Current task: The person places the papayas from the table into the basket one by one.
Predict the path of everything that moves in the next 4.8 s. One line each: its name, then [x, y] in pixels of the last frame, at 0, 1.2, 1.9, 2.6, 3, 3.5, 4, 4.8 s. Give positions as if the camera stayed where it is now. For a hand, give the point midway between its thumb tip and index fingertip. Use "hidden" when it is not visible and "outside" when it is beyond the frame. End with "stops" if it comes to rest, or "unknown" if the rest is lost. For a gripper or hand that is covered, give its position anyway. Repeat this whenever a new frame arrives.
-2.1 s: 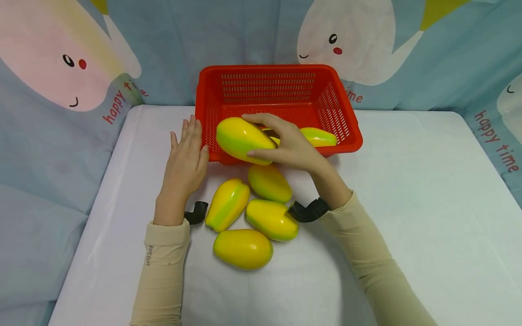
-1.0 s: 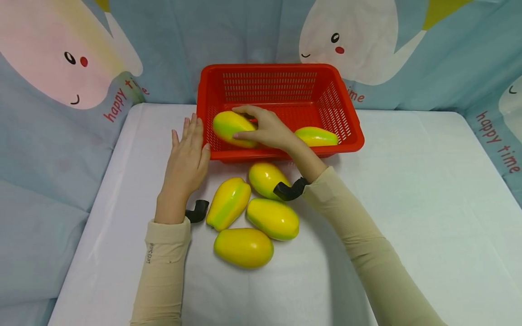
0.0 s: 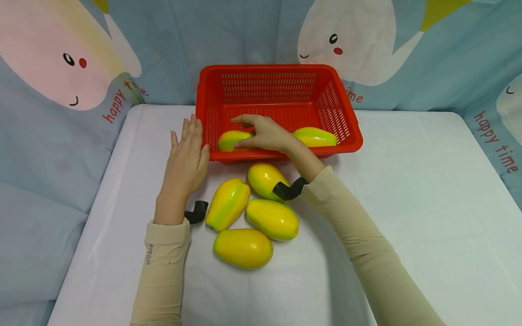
yellow-green papaya: [268, 181] [268, 181] [268, 181] [268, 181] [268, 181] [271, 182] [270, 179] [287, 183]
right hand: [226, 132] [260, 134] [283, 166] [289, 201] [285, 193] [278, 187] [278, 182] [292, 182]

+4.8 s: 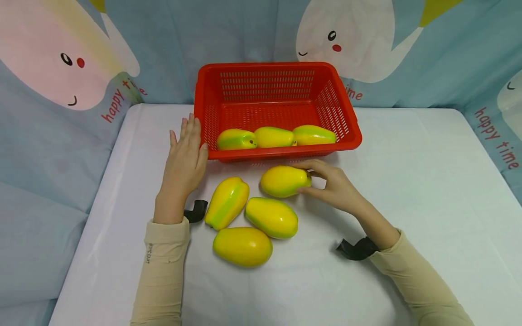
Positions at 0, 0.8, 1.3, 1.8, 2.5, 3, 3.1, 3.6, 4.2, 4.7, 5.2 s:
yellow-green papaya: [285, 181] [301, 178] [304, 162] [302, 142] [302, 109] [301, 107] [299, 108] [285, 116] stops
right hand: [291, 180] [305, 174] [313, 155] [314, 131] [315, 97] [310, 92] [309, 94] [305, 103] [304, 103] [303, 102] [300, 118]

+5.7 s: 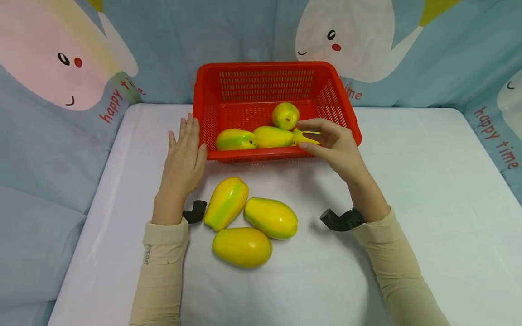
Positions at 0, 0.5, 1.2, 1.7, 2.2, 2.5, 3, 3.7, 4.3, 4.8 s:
yellow-green papaya: [271, 218] [271, 218] [270, 220] [273, 225] [282, 218] [287, 208] [292, 206] [296, 188] [309, 148] [324, 118]
right hand: [294, 135] [270, 172] [254, 207] [256, 217] [266, 207] [275, 198] [285, 197] [300, 181] [321, 141] [336, 112]

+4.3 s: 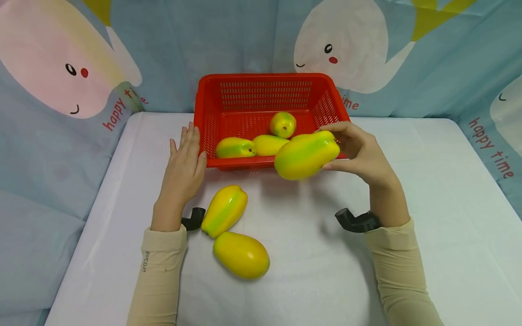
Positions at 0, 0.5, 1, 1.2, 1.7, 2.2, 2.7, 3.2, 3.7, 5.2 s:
yellow-green papaya: [307, 155] [321, 126] [327, 122] [326, 123] [324, 122] [323, 121] [317, 119] [316, 119] [307, 121] [307, 121]
right hand: [318, 148] [333, 121] [335, 118] [334, 118] [333, 118] [331, 119] [324, 116] [323, 116] [323, 117] [276, 154]

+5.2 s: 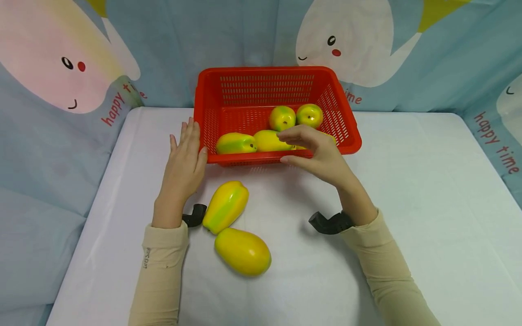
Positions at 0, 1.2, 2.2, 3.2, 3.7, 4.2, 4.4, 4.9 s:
yellow-green papaya: [226, 206] [228, 198] [234, 192] [228, 198] [227, 192] [217, 207] [218, 207] [221, 196]
right hand: [277, 150] [230, 194] [232, 194] [225, 195] [229, 190] [219, 204] [218, 206] [224, 196]

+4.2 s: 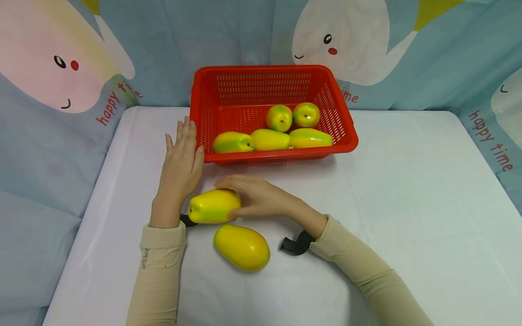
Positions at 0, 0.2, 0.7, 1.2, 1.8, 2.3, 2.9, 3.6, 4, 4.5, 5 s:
yellow-green papaya: [214, 206] [215, 207] [218, 196] [230, 163] [234, 126] [233, 114] [229, 107] [220, 113] [220, 118] stops
right hand: [216, 204] [215, 206] [221, 196] [239, 164] [241, 129] [238, 114] [232, 106] [219, 111] [219, 114] stops

